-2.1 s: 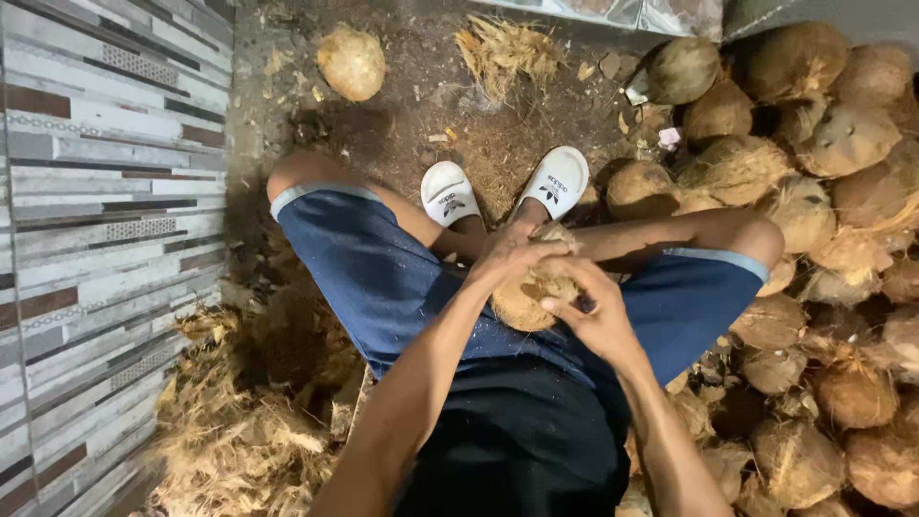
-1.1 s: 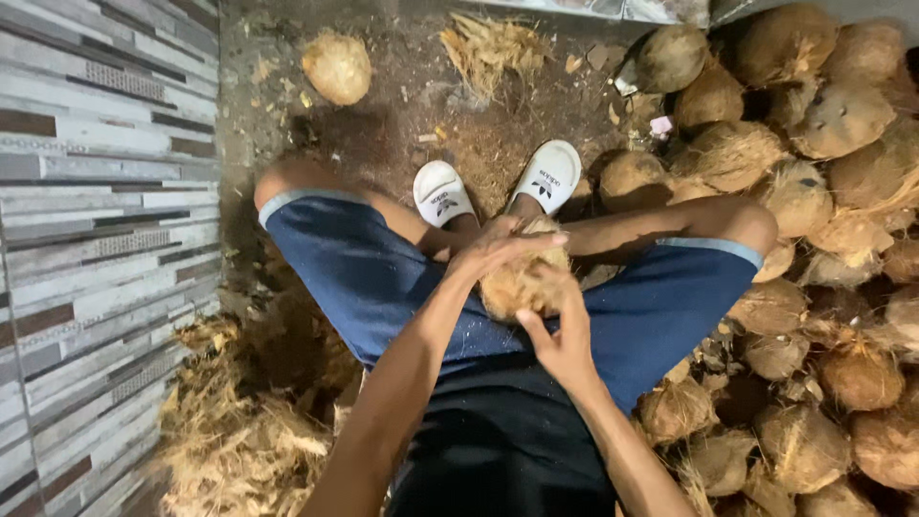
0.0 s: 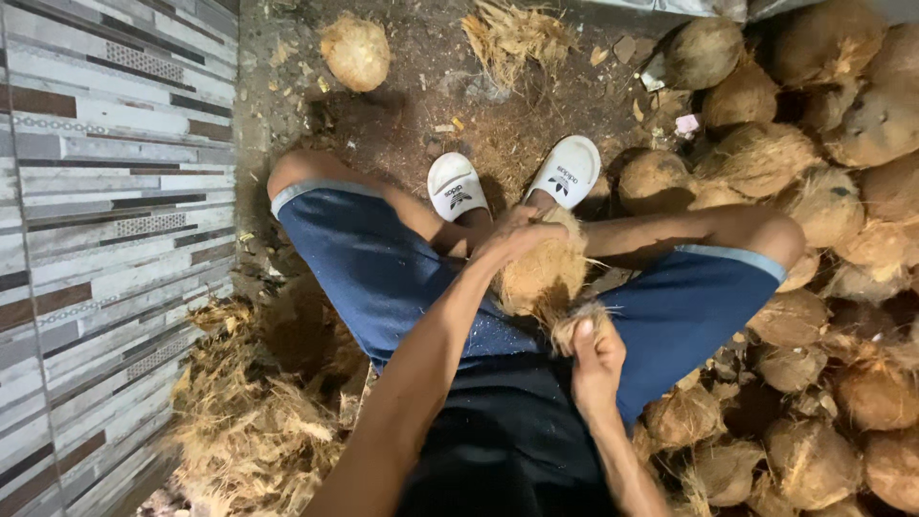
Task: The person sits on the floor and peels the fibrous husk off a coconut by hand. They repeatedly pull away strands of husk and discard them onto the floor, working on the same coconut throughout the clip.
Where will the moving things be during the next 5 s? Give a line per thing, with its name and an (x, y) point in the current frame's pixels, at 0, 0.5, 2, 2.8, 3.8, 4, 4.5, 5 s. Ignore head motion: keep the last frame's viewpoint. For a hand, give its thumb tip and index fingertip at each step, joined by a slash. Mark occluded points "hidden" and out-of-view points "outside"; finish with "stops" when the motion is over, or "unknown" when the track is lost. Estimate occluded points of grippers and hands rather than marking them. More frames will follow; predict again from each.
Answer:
brown fibrous coconut: (541, 266) (542, 270) (540, 197) (540, 206) (503, 207) (503, 212) (490, 200) (486, 209)
large clump of coconut husk: (577, 322) (575, 317) (590, 264) (612, 248) (629, 244) (636, 250) (655, 270) (648, 293)
left hand: (550, 220)/(552, 217) (588, 275)/(538, 215) (512, 151)/(516, 156) (488, 172)/(516, 174) (502, 210)/(435, 166) (485, 208)/(431, 173) (433, 193)/(426, 173) (432, 195)/(427, 175)
right hand: (587, 328)/(572, 348) (540, 323)/(568, 337) (584, 269)/(596, 264) (684, 223)/(661, 281) (541, 254)/(570, 223) (560, 261)/(568, 302) (633, 256)/(590, 238) (567, 257)/(550, 255)

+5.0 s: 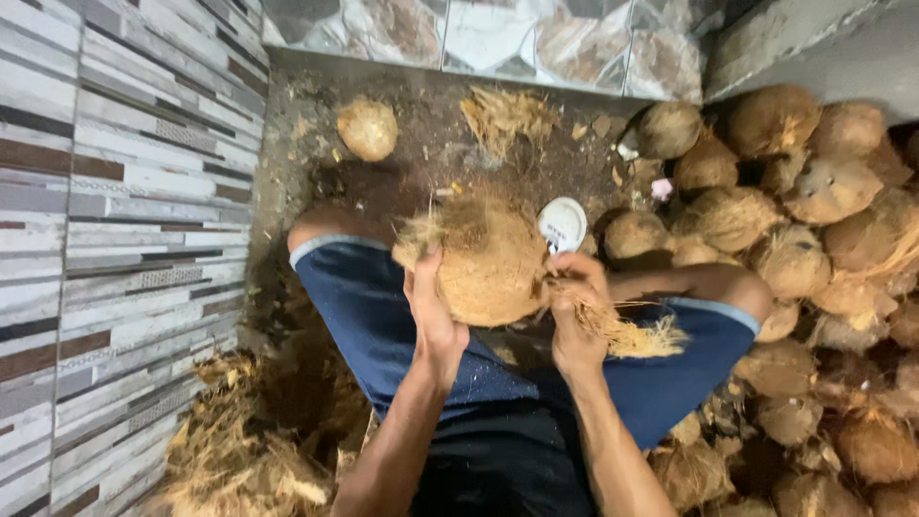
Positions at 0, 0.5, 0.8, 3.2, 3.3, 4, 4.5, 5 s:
brown fibrous coconut: (485, 263) (487, 255) (482, 273) (488, 239) (493, 249) (508, 267) (546, 299) (536, 305)
large clump of coconut husk: (620, 325) (640, 273) (637, 242) (535, 115) stops
left hand: (439, 250)/(434, 234) (431, 243)/(464, 230) (446, 258)/(435, 241) (497, 234)/(457, 236) (497, 250)/(460, 242) (511, 260)/(484, 222) (467, 237)/(526, 243) (473, 254)/(518, 268)
right hand: (557, 303)/(542, 302) (603, 280)/(612, 289) (608, 221)/(593, 231) (539, 141)/(542, 132) (540, 155)/(534, 142) (544, 295)/(543, 246) (607, 301)/(571, 277) (552, 369)/(601, 270)

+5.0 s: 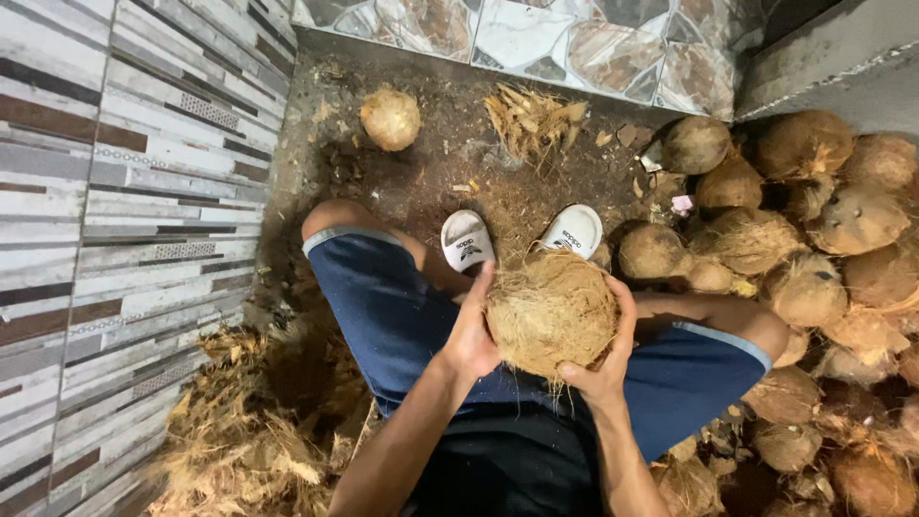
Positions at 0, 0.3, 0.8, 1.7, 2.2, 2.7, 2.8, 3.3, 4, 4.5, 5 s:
brown fibrous coconut: (551, 312) (534, 311) (531, 339) (540, 340) stops
left hand: (494, 255)/(535, 271) (512, 279)/(531, 287) (538, 296)/(533, 304) (568, 318)/(559, 299) (561, 307)/(555, 304) (565, 313)/(562, 310) (564, 311)/(561, 308) (575, 316)/(556, 307) stops
right hand: (563, 377)/(620, 283) (594, 359)/(593, 292) (550, 333)/(552, 314) (559, 338)/(565, 329) (545, 330)/(558, 343) (566, 337)/(572, 367) (565, 335)/(571, 364) (550, 336)/(566, 352) (561, 343)/(569, 371) (553, 330)/(572, 360) (559, 344)/(571, 375)

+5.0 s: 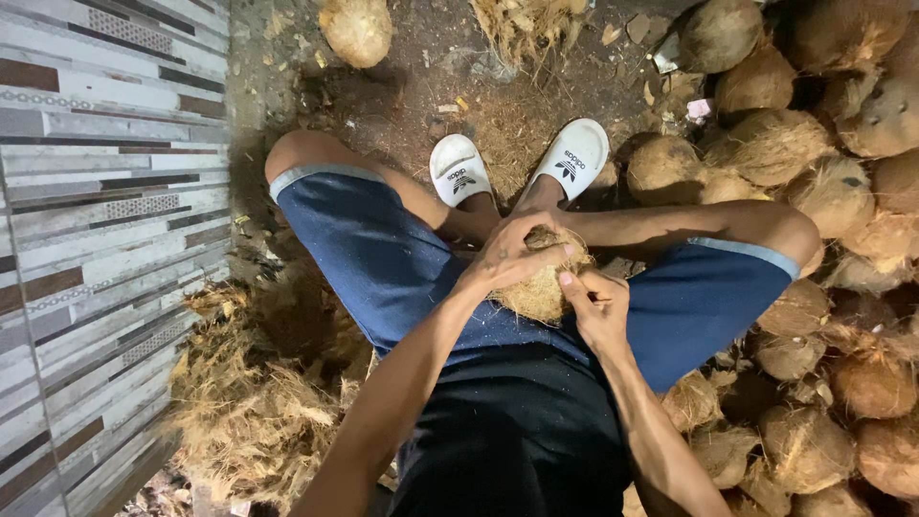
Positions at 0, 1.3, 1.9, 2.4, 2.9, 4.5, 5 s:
small tuft of coconut fibers: hidden (572, 265) (572, 262) (574, 264) (627, 259) (558, 9) (553, 22)
left hand: (574, 257)/(562, 242) (568, 251)/(566, 236) (572, 248)/(562, 224) (548, 246)/(555, 241) (552, 254)/(550, 232) unknown
right hand: (563, 282)/(576, 313) (552, 275)/(576, 317) (547, 269)/(570, 306) (554, 267)/(569, 298) (657, 237)/(634, 265) (562, 16)/(564, 12) (554, 26)/(562, 23)

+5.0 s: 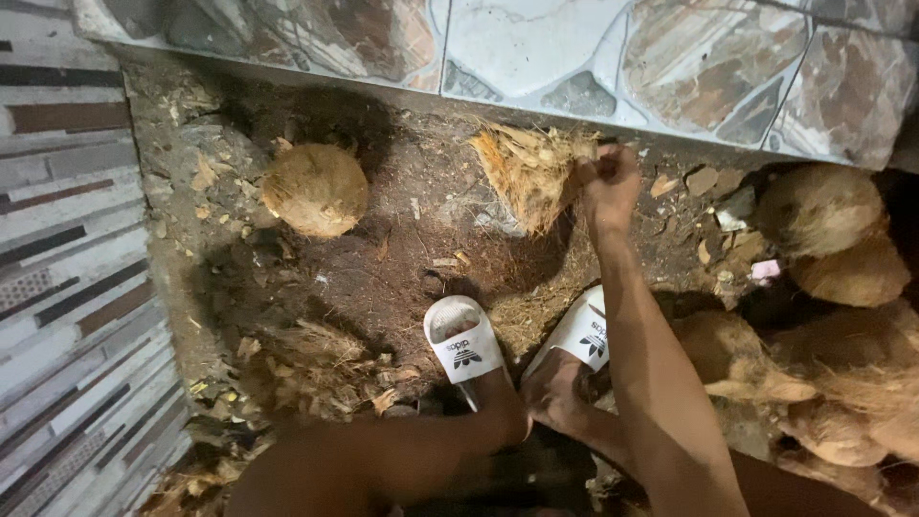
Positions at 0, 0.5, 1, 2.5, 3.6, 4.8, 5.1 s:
small tuft of coconut fibers: (583, 154) (617, 184) (617, 184) hidden hidden hidden hidden
right hand: (584, 161)/(596, 159) (589, 359)/(601, 327) outside outside outside outside outside

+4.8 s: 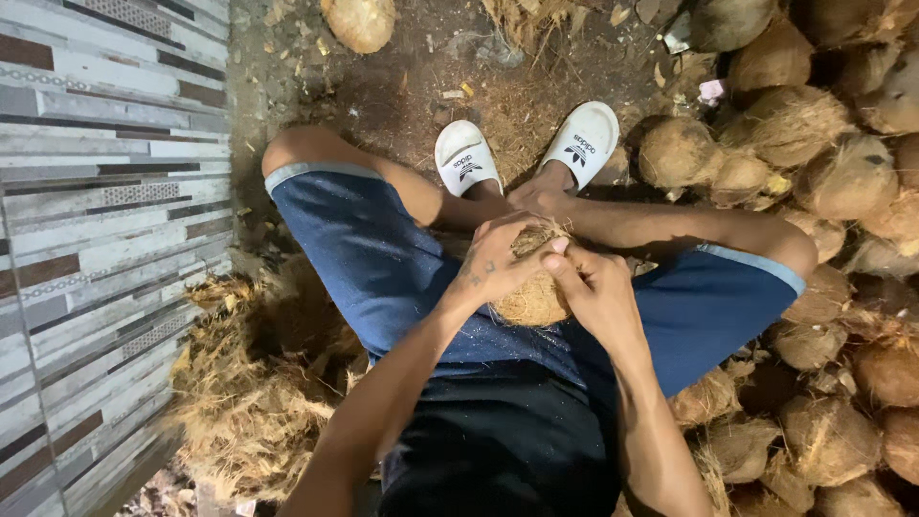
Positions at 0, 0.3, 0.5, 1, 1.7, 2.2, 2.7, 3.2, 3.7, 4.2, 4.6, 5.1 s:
left hand: (571, 248)/(561, 236) (563, 242)/(552, 230) (557, 245)/(555, 236) (566, 249)/(548, 229) (563, 234)/(533, 218) (553, 252)/(543, 230) (551, 253)/(549, 230) (549, 251)/(540, 228) (556, 246)/(544, 225) (557, 236)/(541, 222) (554, 231)/(535, 226) (551, 223)/(533, 222)
right hand: (549, 264)/(569, 298) (555, 257)/(560, 298) (563, 262)/(566, 308) (570, 255)/(576, 299) (570, 268)/(568, 310) (528, 286)/(579, 291) (545, 272)/(556, 303) (548, 261)/(566, 294) (550, 265)/(572, 304) (548, 283)/(588, 309) (549, 264)/(568, 302) (561, 273)/(575, 308)

